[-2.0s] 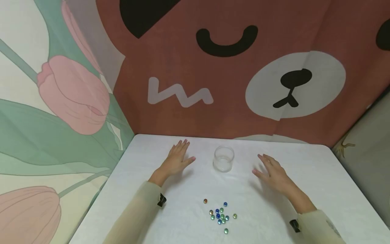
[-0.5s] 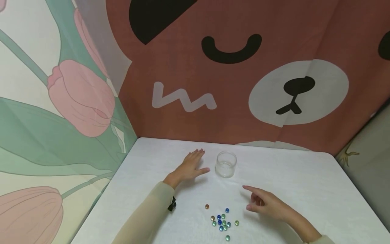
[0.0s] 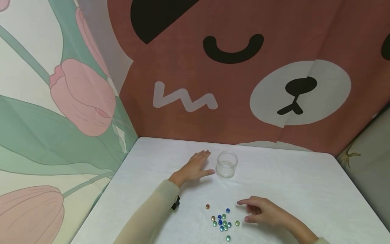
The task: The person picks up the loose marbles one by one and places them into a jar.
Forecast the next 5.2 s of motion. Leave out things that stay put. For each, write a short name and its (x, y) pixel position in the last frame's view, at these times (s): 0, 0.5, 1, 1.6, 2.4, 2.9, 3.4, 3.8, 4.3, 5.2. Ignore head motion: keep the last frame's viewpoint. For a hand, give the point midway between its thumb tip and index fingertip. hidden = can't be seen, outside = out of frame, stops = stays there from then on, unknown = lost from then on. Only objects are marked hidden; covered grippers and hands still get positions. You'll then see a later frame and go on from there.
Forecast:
yellow-green glass marble: (237, 223) (237, 223) (237, 223) (237, 223) (237, 223) (237, 222) (237, 212) (236, 206) (235, 197) (234, 183)
right hand: (243, 212) (241, 220) (238, 223) (238, 225) (238, 226) (238, 222) (238, 213) (238, 208) (236, 199) (235, 183)

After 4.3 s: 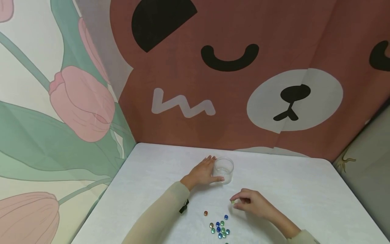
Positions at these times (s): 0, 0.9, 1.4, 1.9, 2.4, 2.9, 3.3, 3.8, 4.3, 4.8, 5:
yellow-green glass marble: (233, 203) (232, 188) (233, 179) (232, 172) (230, 167) (227, 165) (228, 166) (226, 167) (225, 168) stops
right hand: (234, 204) (233, 188) (234, 180) (233, 173) (231, 167) (229, 165) (229, 165) (229, 164) (229, 164) (230, 167) (230, 169)

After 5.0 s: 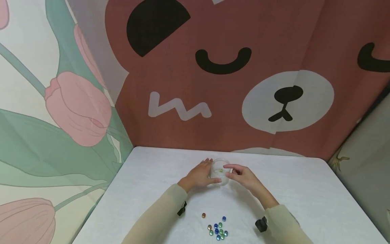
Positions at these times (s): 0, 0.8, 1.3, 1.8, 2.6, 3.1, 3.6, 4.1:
right hand: (226, 171) (226, 180) (227, 186) (227, 195) (227, 210) (226, 214) (224, 217) (224, 219)

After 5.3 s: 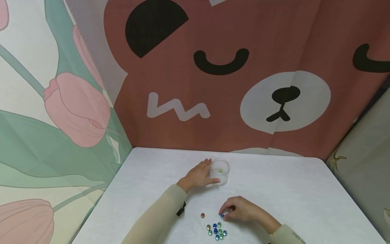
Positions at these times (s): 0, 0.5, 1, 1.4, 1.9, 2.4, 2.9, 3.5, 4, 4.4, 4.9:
blue glass marble: (222, 216) (221, 212) (222, 203) (224, 194) (225, 184) (225, 176) (224, 168) (223, 167) hidden hidden hidden
right hand: (224, 218) (223, 214) (223, 204) (225, 196) (226, 185) (226, 176) (226, 169) (224, 168) (224, 165) (224, 165) (223, 169)

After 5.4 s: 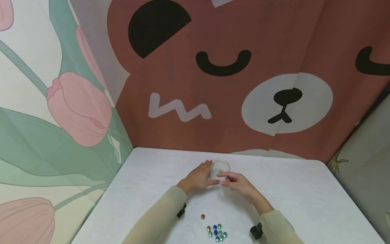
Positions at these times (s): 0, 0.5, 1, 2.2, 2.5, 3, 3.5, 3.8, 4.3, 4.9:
amber glass marble: (203, 217) (203, 217) (203, 217) (203, 217) (203, 217) (203, 217) (203, 217) (203, 217) (203, 211) (205, 203)
right hand: (221, 179) (215, 192) (209, 204) (205, 219) (205, 219) (204, 220) (205, 220) (205, 219) (205, 213) (207, 205)

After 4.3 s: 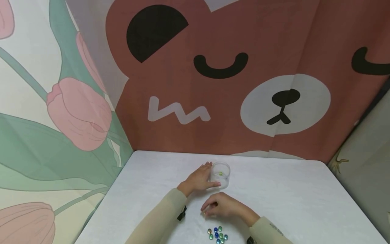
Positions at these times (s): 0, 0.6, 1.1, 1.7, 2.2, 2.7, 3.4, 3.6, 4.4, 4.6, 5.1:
amber glass marble: (203, 213) (205, 205) (209, 196) (214, 185) (217, 177) (221, 171) (222, 170) hidden hidden hidden hidden
right hand: (205, 215) (207, 208) (210, 198) (215, 186) (218, 179) (222, 172) (224, 169) (224, 168) (225, 167) (225, 168) (225, 174)

